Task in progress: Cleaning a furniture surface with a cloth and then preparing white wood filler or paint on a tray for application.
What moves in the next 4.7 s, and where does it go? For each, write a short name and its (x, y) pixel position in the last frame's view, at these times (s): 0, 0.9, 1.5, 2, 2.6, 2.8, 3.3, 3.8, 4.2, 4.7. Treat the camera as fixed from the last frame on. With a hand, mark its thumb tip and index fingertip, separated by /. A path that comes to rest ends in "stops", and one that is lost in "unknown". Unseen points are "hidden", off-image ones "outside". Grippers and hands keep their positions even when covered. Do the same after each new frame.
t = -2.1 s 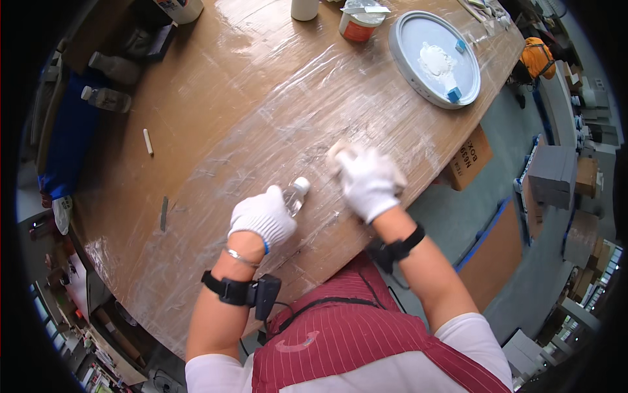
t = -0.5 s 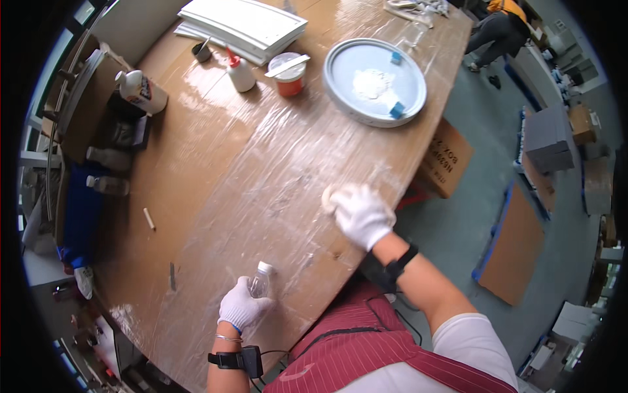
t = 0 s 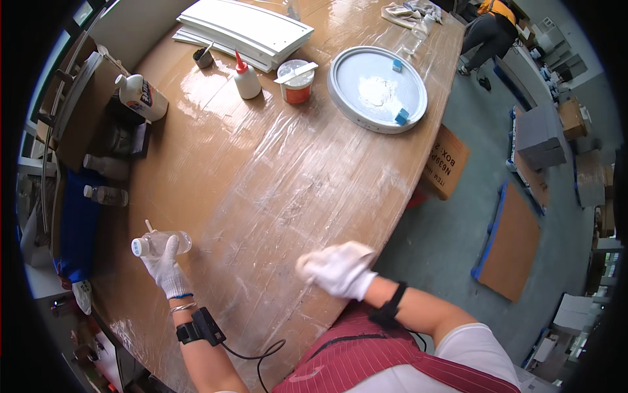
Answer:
cream wiping cloth: (329, 261) (378, 212) (436, 97) (430, 87) (417, 105) (412, 108) (418, 128) (423, 129) (419, 107) (424, 109)
round grey tray with white filler: (378, 88) (378, 88) (378, 88) (378, 92) (353, 148) (352, 148) (353, 146) (369, 136) (369, 108) (365, 81)
left hand: (172, 238)/(147, 233) (240, 276)/(220, 266) (335, 160)/(319, 158) (352, 137)/(329, 136) (322, 213)/(302, 214) (323, 211)/(306, 213) (325, 208)/(309, 207) (333, 189)/(319, 186) (325, 147)/(310, 147) (338, 117)/(320, 124)
right hand: (316, 275)/(312, 273) (362, 222)/(364, 218) (433, 94)/(434, 88) (426, 81)/(426, 75) (415, 105)/(411, 95) (412, 107)/(407, 98) (417, 125)/(414, 119) (423, 129)/(419, 120) (419, 107)/(416, 97) (421, 105)/(420, 98)

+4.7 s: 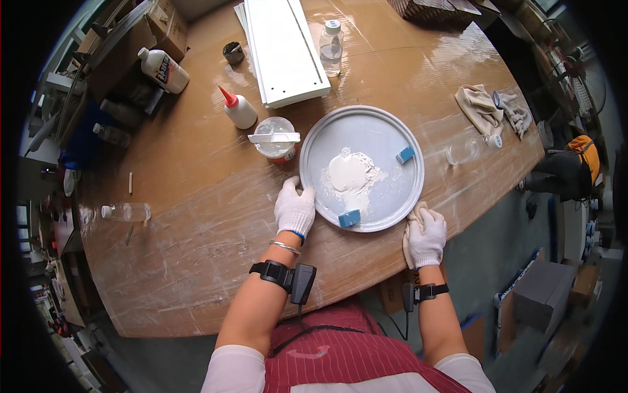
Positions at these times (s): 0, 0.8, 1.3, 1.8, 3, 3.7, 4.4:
cream wiping cloth: (416, 226) (419, 216) (326, 239) (190, 194) (412, 228) (431, 215) (431, 215)
round grey tray with white filler: (361, 169) (365, 135) (365, 135) (365, 135) (365, 135) (365, 135) (377, 146)
left hand: (311, 189)/(298, 181) (285, 226)/(276, 207) (204, 281)/(178, 263) (206, 284)/(181, 263) (194, 265)/(177, 260) (322, 170)/(317, 162) (339, 184)/(333, 164)
right hand: (413, 222)/(420, 213) (418, 209)/(425, 198) (347, 237)/(357, 225) (191, 192)/(194, 186) (396, 234)/(403, 222) (408, 157)/(420, 153) (441, 187)/(444, 177)

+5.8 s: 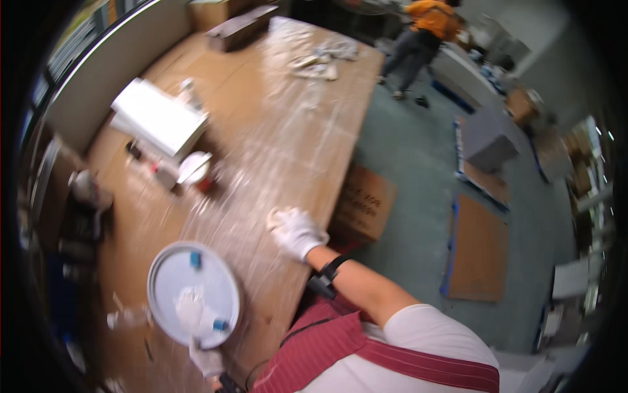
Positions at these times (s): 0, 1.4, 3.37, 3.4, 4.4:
cream wiping cloth: (289, 223) (281, 163) stops
round grey tray with white filler: (194, 295) (191, 299) outside outside outside
small blue scraper block: (221, 325) (238, 312) (284, 224) stops
small blue scraper block: (195, 259) (217, 298) (288, 210) stops
left hand: (189, 345)/(195, 331) (194, 335)/(194, 322) outside outside outside
right hand: (268, 233)/(270, 224) (230, 331)/(217, 321) (224, 291)/(220, 290) (222, 305)/(218, 304) outside

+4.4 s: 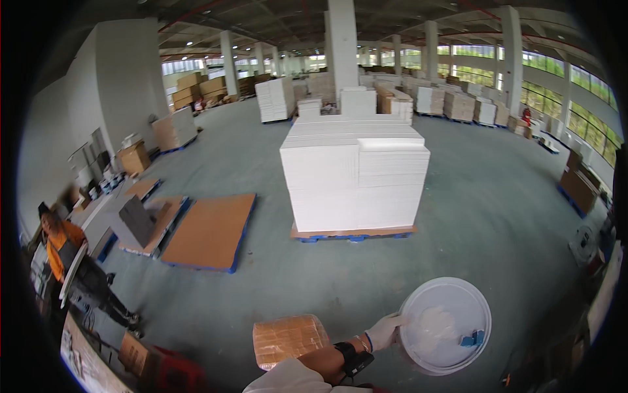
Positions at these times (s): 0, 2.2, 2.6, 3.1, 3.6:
round grey tray with white filler: (444, 325) outside stops
left hand: (408, 320)/(413, 316) (149, 379)/(142, 377) outside outside outside
right hand: outside (237, 344)/(241, 343) (215, 337)/(220, 336) (168, 338)/(170, 339) (168, 392)/outside

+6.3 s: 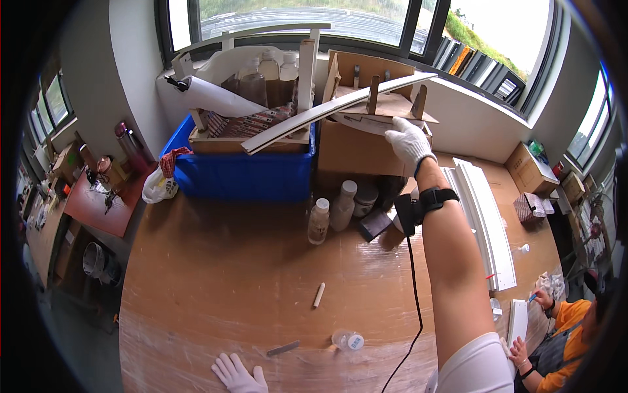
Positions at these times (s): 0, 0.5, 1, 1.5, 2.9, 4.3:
long curved white strip: (336, 104) (336, 104) (336, 104) (334, 106) (347, 68) (374, 77)
right hand: (384, 132)/(393, 119) (372, 130)/(383, 126) (375, 135)/(383, 130) (279, 120)/(280, 133) (320, 79)/(322, 77) (347, 77)/(354, 74)

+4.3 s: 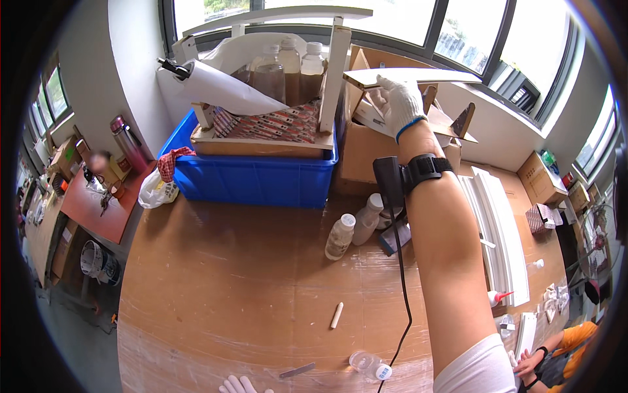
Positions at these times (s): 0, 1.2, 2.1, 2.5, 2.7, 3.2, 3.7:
right hand: (382, 74)/(388, 71) (393, 97)/(394, 84) (415, 130)/(415, 120) (419, 130)/(423, 115) (424, 129)/(421, 118) (427, 129)/(424, 115) (427, 137)/(428, 121)

